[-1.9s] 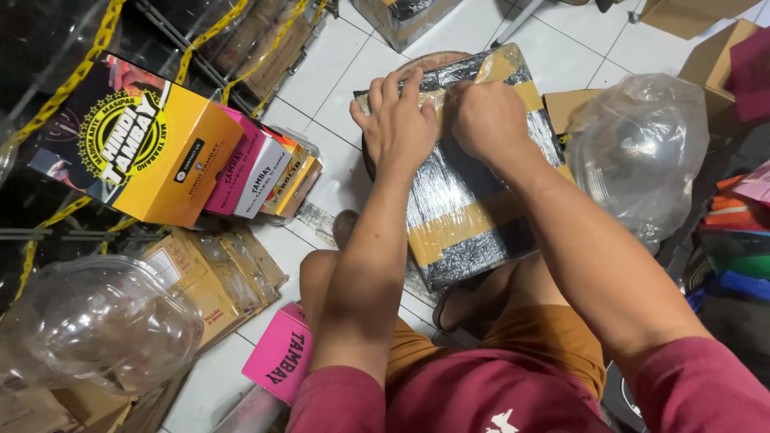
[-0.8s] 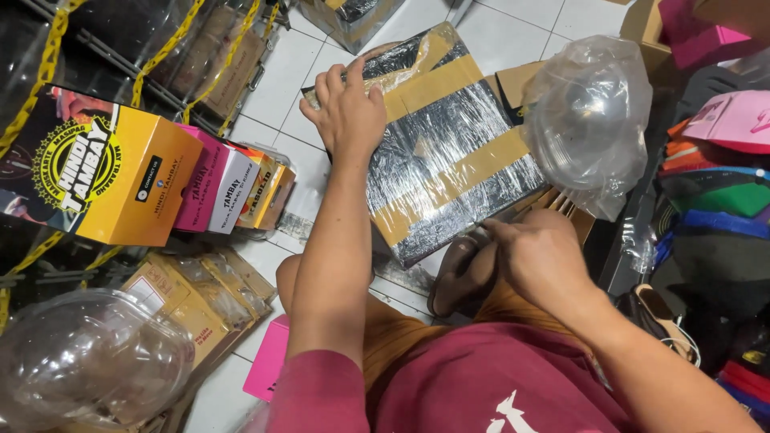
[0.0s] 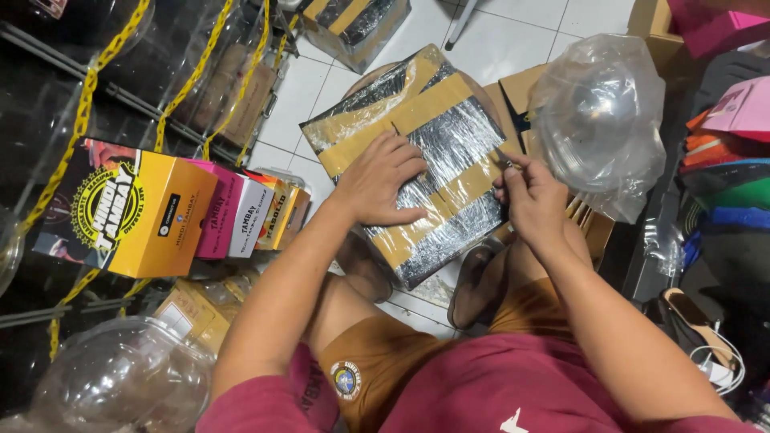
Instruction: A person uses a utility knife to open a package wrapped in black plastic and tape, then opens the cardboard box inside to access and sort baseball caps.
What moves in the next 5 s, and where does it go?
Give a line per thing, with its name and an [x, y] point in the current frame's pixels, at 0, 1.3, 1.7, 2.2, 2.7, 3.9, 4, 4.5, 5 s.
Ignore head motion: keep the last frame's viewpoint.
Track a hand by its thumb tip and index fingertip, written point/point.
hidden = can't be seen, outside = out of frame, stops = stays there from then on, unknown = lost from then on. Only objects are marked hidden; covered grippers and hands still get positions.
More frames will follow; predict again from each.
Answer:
cardboard box with black plastic wrap and tape: [411, 162] [415, 160] [419, 158] [421, 154] [421, 159] [422, 155] [423, 144] [440, 138] [443, 137]
slim utility knife: [505, 159] [432, 165] [464, 215] [519, 183] [489, 165] [491, 224] [494, 213] [524, 187] [521, 192]
left hand: [434, 219]/[420, 176] [412, 200]/[428, 138] [424, 186]/[432, 138] [457, 209]/[440, 180] [479, 264]/[446, 235] [453, 230]/[450, 227] [466, 215]/[460, 211] [510, 176]/[501, 175] [510, 173]/[503, 173]
right hand: [512, 170]/[507, 156] [440, 181]/[447, 179] [484, 245]/[483, 228] [530, 198]/[519, 183] [501, 174]/[494, 164] [501, 233]/[499, 227] [500, 224]/[497, 216] [531, 196]/[527, 191] [526, 201]/[521, 193]

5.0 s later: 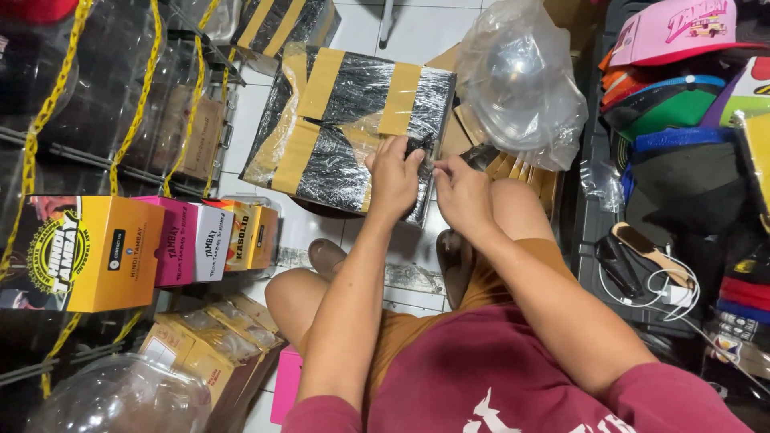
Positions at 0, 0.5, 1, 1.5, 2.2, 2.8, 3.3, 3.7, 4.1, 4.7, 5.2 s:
cardboard box with black plastic wrap and tape: [351, 130] [353, 135] [352, 137] [350, 138] [349, 146] [363, 156] [357, 167] [356, 171] [354, 167] [369, 167] [371, 166]
slim utility knife: [433, 165] [438, 153] [443, 142] [454, 124] hidden hidden hidden hidden hidden [372, 99] [401, 138]
left hand: [419, 150]/[415, 151] [416, 155]/[405, 160] [363, 164]/[354, 179] [406, 202]/[381, 174] [410, 246]/[378, 232] [313, 122]/[302, 118] [314, 121]/[304, 119] [307, 115]/[299, 124] [286, 114]/[284, 119] [302, 92]/[302, 96] [290, 93]/[289, 96]
right hand: [438, 172]/[434, 166] [472, 193]/[471, 184] [440, 148]/[437, 144] [458, 137]/[453, 115] [413, 150]/[426, 148] [418, 201]/[428, 203] [349, 110]/[350, 103] [320, 109]/[332, 109] [354, 167]/[355, 159] [373, 105]/[372, 104] [397, 82]/[393, 76]

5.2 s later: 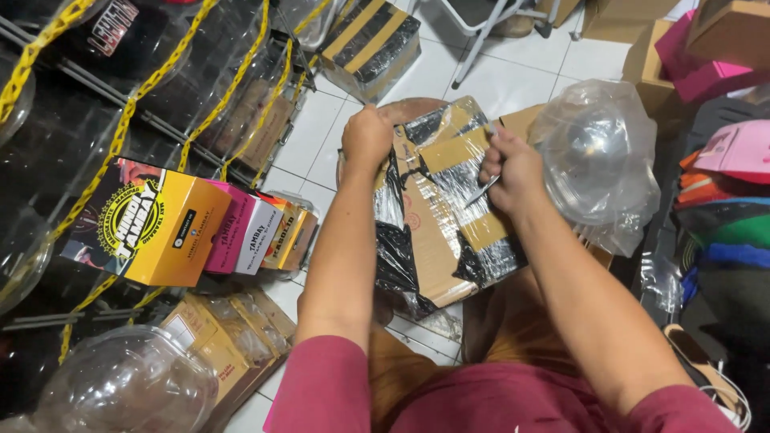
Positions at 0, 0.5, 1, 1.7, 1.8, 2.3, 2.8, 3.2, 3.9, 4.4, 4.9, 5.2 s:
cardboard box with black plastic wrap and tape: [439, 204] [451, 202] [443, 211] [439, 216] [439, 216] [438, 231] [425, 216] [416, 221] [422, 224] [426, 233] stops
slim utility knife: [484, 189] [631, 276] [579, 233] [543, 181] [542, 188] [546, 242] [585, 214] [550, 180] hidden hidden [532, 189] [530, 182]
left hand: [383, 118]/[378, 120] [483, 249]/[493, 247] [516, 203]/[515, 205] [501, 195]/[497, 194] [500, 196]/[497, 194] [489, 165]/[485, 168] [497, 180]/[509, 185] [498, 163]/[504, 158] [513, 170]/[522, 167] [498, 163]/[512, 153] [500, 161]/[513, 169] [521, 161]/[512, 164]
right hand: [496, 136]/[492, 130] [633, 242]/[626, 227] [590, 245]/[581, 230] [544, 186]/[539, 185] [545, 197]/[543, 196] [550, 255]/[540, 253] [583, 228]/[583, 204] [508, 202]/[532, 185] [522, 211]/[536, 206] [509, 211]/[526, 224] [522, 195]/[522, 212] [520, 190]/[518, 206]

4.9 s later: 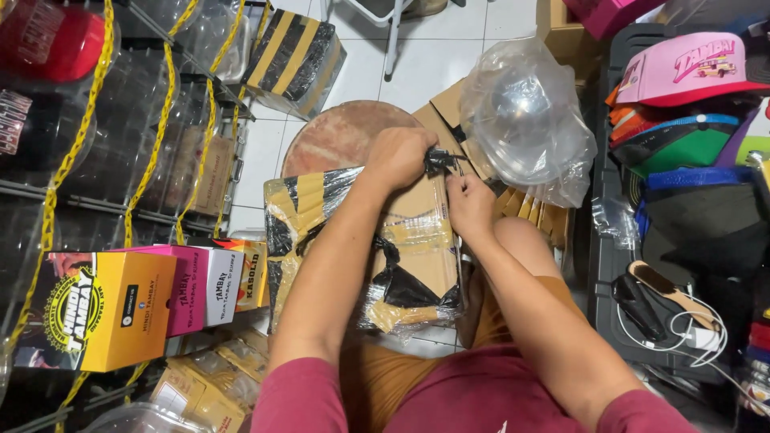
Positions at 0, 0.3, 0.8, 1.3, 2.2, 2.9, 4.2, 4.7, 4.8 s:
cardboard box with black plastic wrap and tape: [363, 247] [364, 244] [359, 247] [356, 246] [364, 242] [367, 224] [351, 188] stops
slim utility knife: [458, 170] [456, 163] [455, 141] [452, 162] [456, 171] hidden [376, 226] [405, 213] [398, 206]
left hand: [414, 154]/[430, 157] [435, 148]/[430, 152] [440, 160]/[432, 156] [426, 155]/[434, 158] [387, 202]/[391, 140] [260, 200]/[256, 181] [352, 275]/[341, 271] [361, 272]/[355, 278] [365, 274]/[358, 280]
right hand: [450, 179]/[456, 194] [448, 174]/[453, 188] [442, 157]/[444, 161] [440, 179]/[445, 188] [452, 178]/[456, 189] [451, 197]/[446, 202] [394, 274]/[394, 247] [409, 252]/[423, 232] [412, 258]/[412, 228]

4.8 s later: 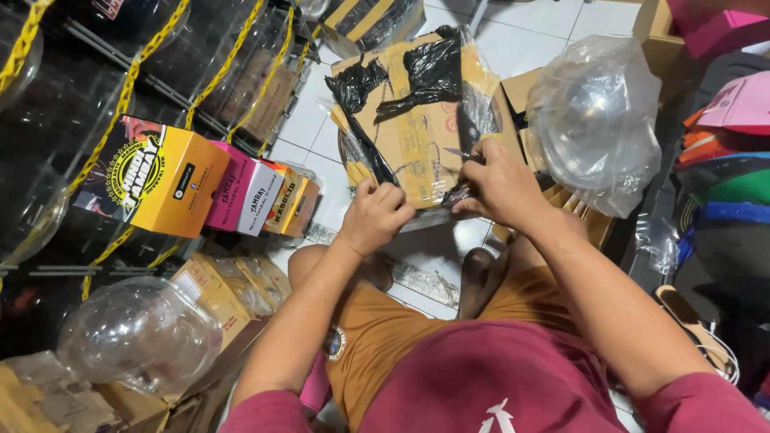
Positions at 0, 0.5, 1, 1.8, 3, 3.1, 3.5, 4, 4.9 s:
cardboard box with black plastic wrap and tape: [416, 123] [425, 117] [426, 109] [425, 107] [417, 117] [416, 117] [420, 116] [413, 110] [433, 114]
slim utility knife: [460, 154] [495, 208] [459, 190] hidden hidden hidden hidden hidden hidden
left hand: [413, 207]/[402, 213] [432, 193]/[423, 198] [440, 185]/[434, 182] [441, 203]/[425, 208] [371, 217]/[367, 198] [375, 205]/[360, 184] [439, 198]/[446, 156] [442, 199]/[445, 157] [420, 205]/[436, 165]
right hand: [457, 208]/[467, 179] [489, 214]/[506, 177] [460, 197]/[461, 194] [465, 226]/[464, 228] [525, 172]/[532, 150] [522, 171]/[526, 152] [538, 176]/[534, 169] [475, 151]/[517, 133] [536, 177]/[532, 170]

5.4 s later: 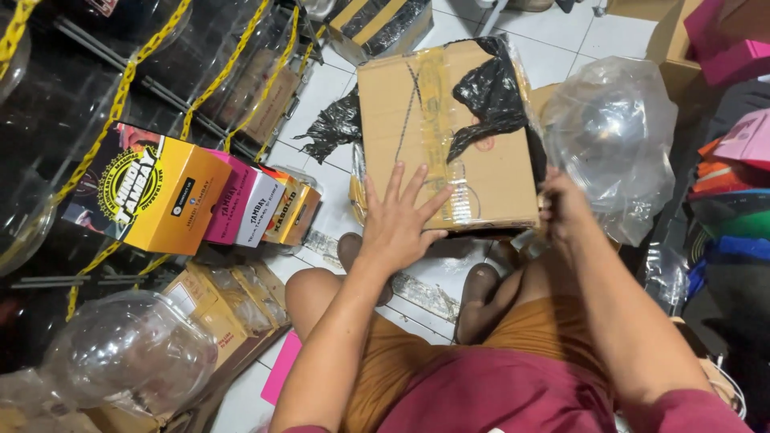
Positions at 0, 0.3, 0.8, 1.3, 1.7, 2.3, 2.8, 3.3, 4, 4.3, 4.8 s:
cardboard box with black plastic wrap and tape: [448, 138] [455, 136] [461, 142] [425, 164] [436, 160] [433, 161] [435, 160] [427, 163] stops
slim utility knife: hidden hidden [562, 175] [550, 108] [541, 121] [552, 124] [545, 119] [534, 125] [530, 164] [525, 181] [517, 215]
left hand: [449, 233]/[454, 188] [477, 227]/[471, 181] [483, 132]/[452, 107] [393, 160]/[343, 137] [483, 146]/[479, 129] [496, 136]/[488, 101] [531, 161]/[488, 97] [505, 135]/[483, 99] stops
right hand: [539, 183]/[541, 176] [591, 133]/[586, 142] [584, 167]/[578, 158] [549, 121]/[544, 110] [543, 136]/[531, 134] [557, 131]/[552, 128] [552, 126]/[544, 123] [545, 139]/[536, 132] [543, 181]/[531, 177] [532, 204]/[527, 197] [536, 235]/[521, 222]

